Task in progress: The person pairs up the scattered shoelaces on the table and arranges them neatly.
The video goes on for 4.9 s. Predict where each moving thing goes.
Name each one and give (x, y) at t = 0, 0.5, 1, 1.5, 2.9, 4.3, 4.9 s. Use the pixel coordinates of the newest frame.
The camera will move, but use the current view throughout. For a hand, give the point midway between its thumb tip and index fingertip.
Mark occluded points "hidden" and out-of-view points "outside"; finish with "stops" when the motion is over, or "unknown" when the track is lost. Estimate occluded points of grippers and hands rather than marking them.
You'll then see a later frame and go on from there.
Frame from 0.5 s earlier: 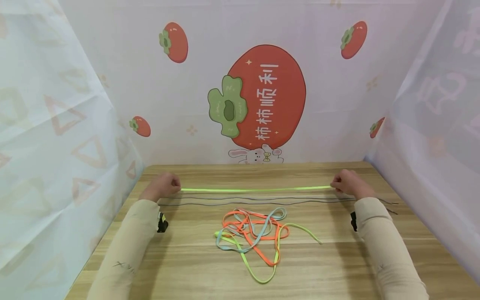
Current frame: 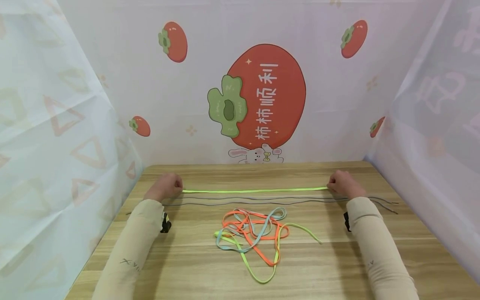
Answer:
neon green shoelace: (261, 282) (261, 282) (261, 282) (261, 282) (261, 282) (261, 269) (260, 267)
left hand: (174, 191) (177, 191) (176, 191) (186, 193) (251, 278) (254, 272) (249, 269)
right hand: (328, 189) (324, 190) (327, 188) (311, 193) (266, 279) (264, 274) (268, 272)

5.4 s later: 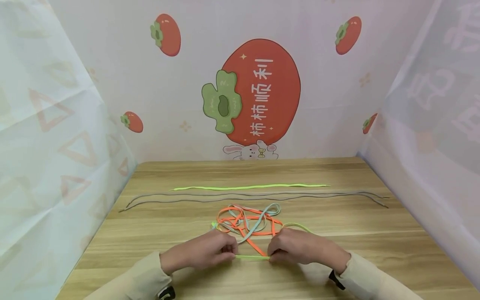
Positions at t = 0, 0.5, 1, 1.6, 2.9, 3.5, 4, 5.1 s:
neon green shoelace: (253, 257) (253, 259) (255, 258) (256, 252) (260, 238) (256, 233) (252, 228) (249, 211)
left hand: (231, 260) (222, 262) (215, 263) (206, 260) (185, 250) (162, 242) (144, 236) (147, 219)
right hand: (271, 263) (280, 265) (292, 261) (303, 254) (330, 238) (341, 234) (346, 230) (341, 211)

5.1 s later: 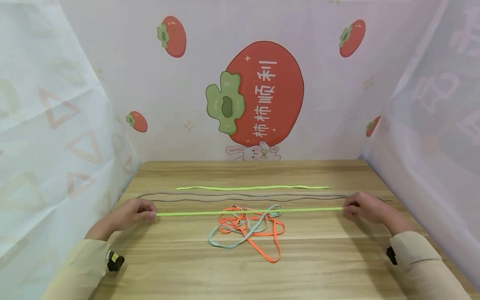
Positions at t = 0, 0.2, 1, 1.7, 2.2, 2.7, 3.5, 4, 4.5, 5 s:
neon green shoelace: (251, 212) (250, 207) (249, 187) (250, 179) (250, 183) stops
left hand: (150, 217) (151, 213) (160, 189) (169, 180) (172, 184) (173, 184) (163, 183) (169, 190) (192, 203) (221, 222)
right hand: (343, 214) (340, 208) (329, 187) (325, 181) (324, 184) (321, 186) (330, 183) (317, 185) (291, 198) (264, 214)

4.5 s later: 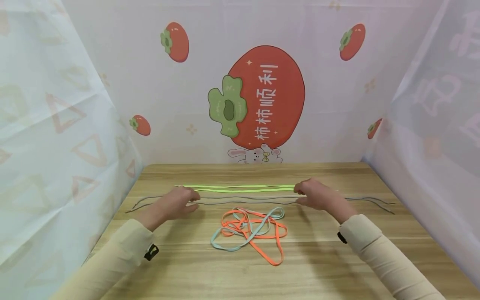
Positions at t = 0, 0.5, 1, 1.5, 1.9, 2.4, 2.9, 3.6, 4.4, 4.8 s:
pale blue shoelace: (256, 233) (256, 233) (256, 233) (253, 235) (249, 233) (247, 225) (246, 224) (246, 220) (249, 217) (253, 216)
left hand: (195, 206) (223, 225) (240, 242) (242, 246) (243, 241) (243, 229) (239, 228) (222, 224) (209, 225) (205, 223)
right hand: (293, 201) (266, 217) (254, 236) (251, 240) (246, 239) (245, 229) (251, 229) (264, 224) (285, 220) (296, 218)

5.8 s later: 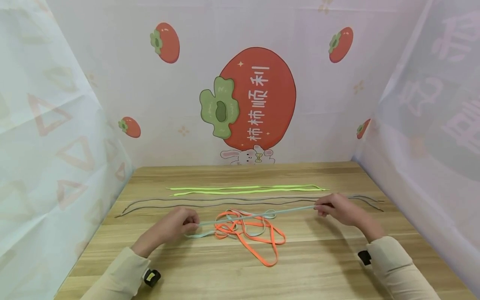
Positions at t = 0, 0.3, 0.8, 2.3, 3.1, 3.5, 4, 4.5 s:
pale blue shoelace: (255, 215) (255, 216) (253, 216) (245, 192) (244, 181) stops
left hand: (193, 228) (186, 230) (173, 231) (158, 197) (161, 186) (163, 185) stops
right hand: (314, 211) (319, 211) (325, 210) (325, 190) (319, 182) (320, 182) (317, 183) (317, 184)

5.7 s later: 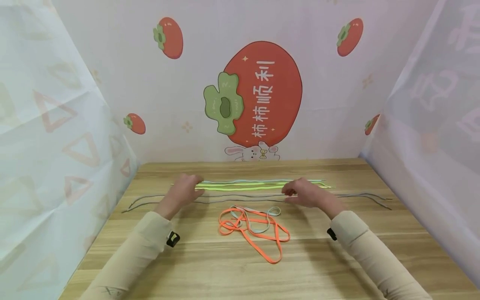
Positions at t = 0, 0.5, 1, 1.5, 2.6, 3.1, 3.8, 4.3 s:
pale blue shoelace: (259, 232) (259, 232) (257, 231) (256, 231) (257, 227) (254, 224) (251, 218) (249, 211)
left hand: (199, 190) (237, 209) (251, 225) (251, 229) (252, 231) (250, 228) (238, 223) (225, 214)
right hand: (280, 199) (256, 226) (253, 234) (251, 236) (255, 229) (251, 229) (258, 224) (266, 217)

